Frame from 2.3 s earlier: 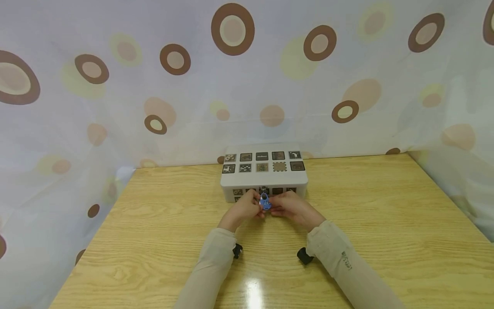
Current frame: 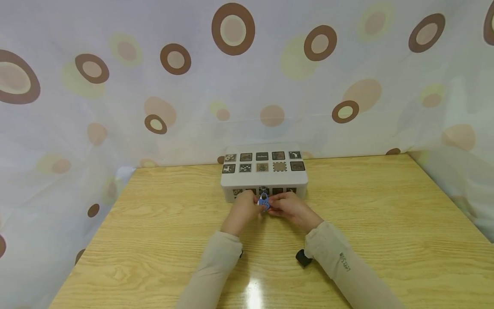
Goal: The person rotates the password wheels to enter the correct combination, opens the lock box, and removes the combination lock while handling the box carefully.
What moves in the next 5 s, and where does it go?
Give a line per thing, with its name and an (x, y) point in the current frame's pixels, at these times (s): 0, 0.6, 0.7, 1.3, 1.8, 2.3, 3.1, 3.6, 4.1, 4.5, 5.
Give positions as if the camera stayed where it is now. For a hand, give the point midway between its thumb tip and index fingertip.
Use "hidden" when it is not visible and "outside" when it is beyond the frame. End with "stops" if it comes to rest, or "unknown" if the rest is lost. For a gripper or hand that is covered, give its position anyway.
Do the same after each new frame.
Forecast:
blue combination padlock: (264, 203) (263, 202) (263, 202) (263, 200) (263, 201) (261, 200) (264, 201) (265, 200) (269, 200) (281, 209) (300, 218)
left hand: (266, 204) (266, 202) (267, 202) (267, 202) (267, 203) (264, 201) (266, 202) (267, 201) (270, 200) (283, 208) (302, 217)
right hand: (274, 199) (272, 201) (271, 201) (272, 201) (272, 201) (270, 201) (271, 203) (272, 203) (278, 202) (290, 207) (308, 214)

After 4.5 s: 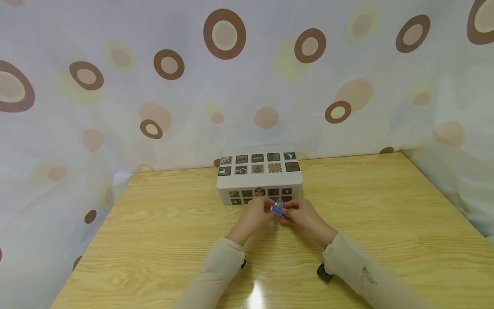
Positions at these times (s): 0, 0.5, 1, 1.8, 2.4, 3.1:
blue combination padlock: (277, 209) (296, 218) (315, 208) (325, 202) stops
left hand: (279, 208) (298, 217) (317, 208) (325, 204) stops
right hand: (286, 208) (304, 213) (323, 204) (331, 198) stops

